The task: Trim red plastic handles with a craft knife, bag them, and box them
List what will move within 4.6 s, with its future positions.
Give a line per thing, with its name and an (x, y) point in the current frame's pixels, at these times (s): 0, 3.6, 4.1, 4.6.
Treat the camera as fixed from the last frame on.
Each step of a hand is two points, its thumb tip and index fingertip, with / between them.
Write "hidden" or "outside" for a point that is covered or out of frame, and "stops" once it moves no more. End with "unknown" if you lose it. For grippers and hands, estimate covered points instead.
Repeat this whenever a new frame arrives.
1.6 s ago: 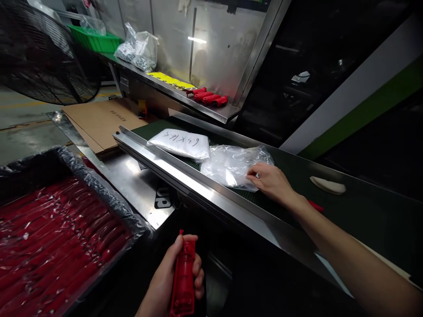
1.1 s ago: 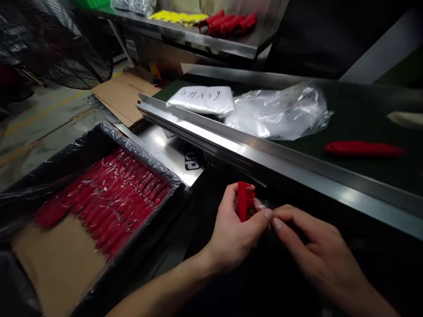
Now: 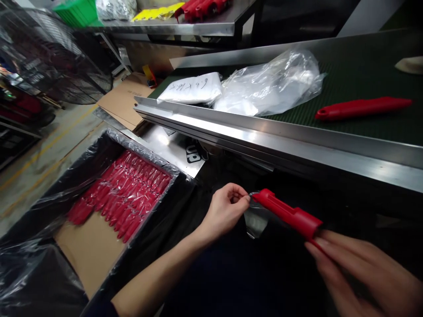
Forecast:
red plastic handle: (362, 108) (347, 104) (236, 170) (224, 206)
right hand: (313, 255)/(308, 244) (373, 99)/(376, 84) (292, 125)/(273, 108) (258, 98)/(265, 96)

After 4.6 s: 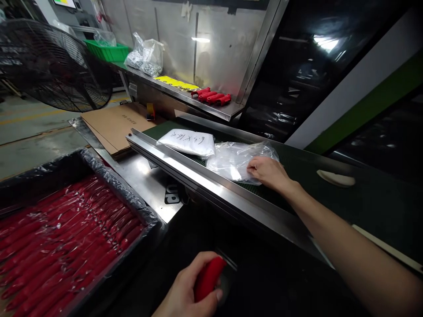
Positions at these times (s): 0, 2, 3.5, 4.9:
red plastic handle: (208, 278) (242, 287) outside hidden
small clear plastic bag: (246, 171) (230, 277) outside hidden
left hand: (222, 296)/(224, 267) (226, 263)/(227, 263) outside unknown
right hand: (245, 170)/(249, 168) outside/(253, 315) unknown

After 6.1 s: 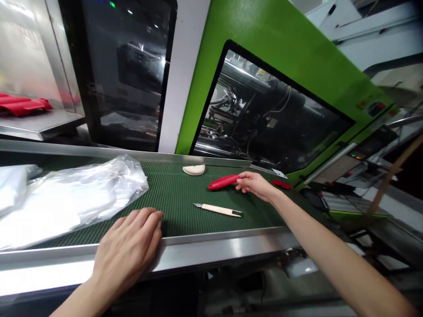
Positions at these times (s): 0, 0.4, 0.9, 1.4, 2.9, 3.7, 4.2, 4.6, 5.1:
red plastic handle: (282, 184) (273, 182) (275, 183) (242, 182) hidden hidden hidden hidden hidden
craft knife: (218, 210) (218, 210) (218, 210) (218, 210) (218, 210) hidden hidden outside outside
left hand: (158, 225)/(161, 219) (157, 226)/(161, 221) (151, 227)/(159, 226) (164, 231)/(172, 217) unknown
right hand: (236, 179)/(237, 178) (268, 185)/(271, 181) (273, 187)/(276, 185) (258, 195)/(257, 191) outside unknown

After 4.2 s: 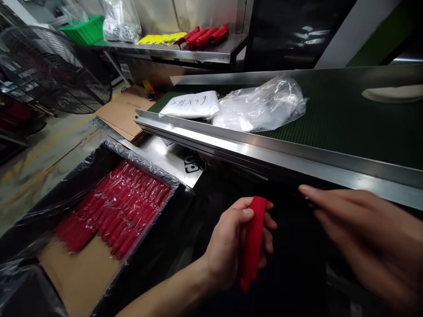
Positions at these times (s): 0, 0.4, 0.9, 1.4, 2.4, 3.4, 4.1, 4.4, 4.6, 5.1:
red plastic handle: (253, 242) (261, 253) (266, 260) (258, 241) (256, 229) (262, 265) (278, 262) (265, 263) (268, 264) (268, 264)
craft knife: hidden (294, 213) (304, 218) (281, 235) hidden (326, 229) (318, 227) (323, 232) (325, 235) (325, 237)
left hand: (253, 208)/(270, 207) (260, 216)/(276, 220) (263, 223)/(280, 229) (256, 207)/(274, 205) (283, 217)/(268, 203) (298, 251)/(281, 240) (323, 296)/(313, 271) (302, 255)/(285, 240) (305, 254)/(285, 238) (307, 262)/(287, 246)

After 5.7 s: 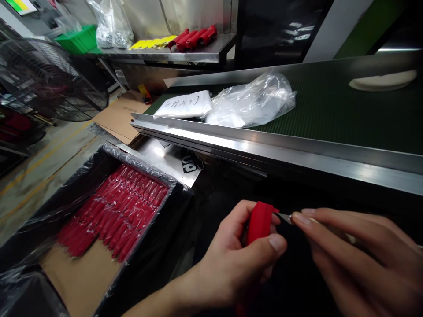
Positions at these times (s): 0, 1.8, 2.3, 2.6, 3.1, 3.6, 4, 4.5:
red plastic handle: (255, 249) (247, 281) (247, 285) (247, 297) (234, 205) (229, 202) (220, 187) (339, 83)
craft knife: (316, 225) (309, 230) (288, 236) (277, 238) (260, 242) (253, 235) (268, 198) outside
left hand: (289, 240)/(274, 225) (259, 227)/(304, 289) (260, 233)/(305, 295) (264, 247)/(312, 296) (219, 175)/(242, 174) (215, 171)/(235, 170) (214, 158)/(229, 155) (329, 97)/(336, 81)
right hand: (318, 246)/(302, 221) (323, 251)/(292, 240) unknown

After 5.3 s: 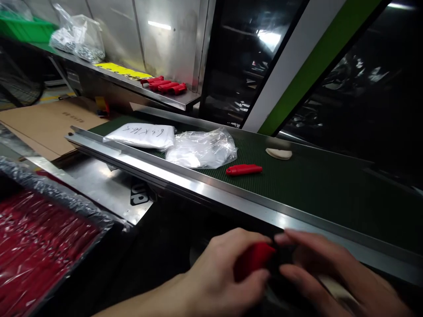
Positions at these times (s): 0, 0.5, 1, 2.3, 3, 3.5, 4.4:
red plastic handle: (254, 259) outside outside (157, 304) (166, 313) outside outside
craft knife: (281, 215) (218, 266) (211, 269) outside (217, 288) (245, 250) (221, 275)
left hand: (266, 273)/(274, 249) (194, 276)/(208, 276) (186, 283)/(202, 282) (180, 249)/(195, 238) (188, 257)/(193, 255) (218, 312)/(202, 279) (222, 310)/(207, 274)

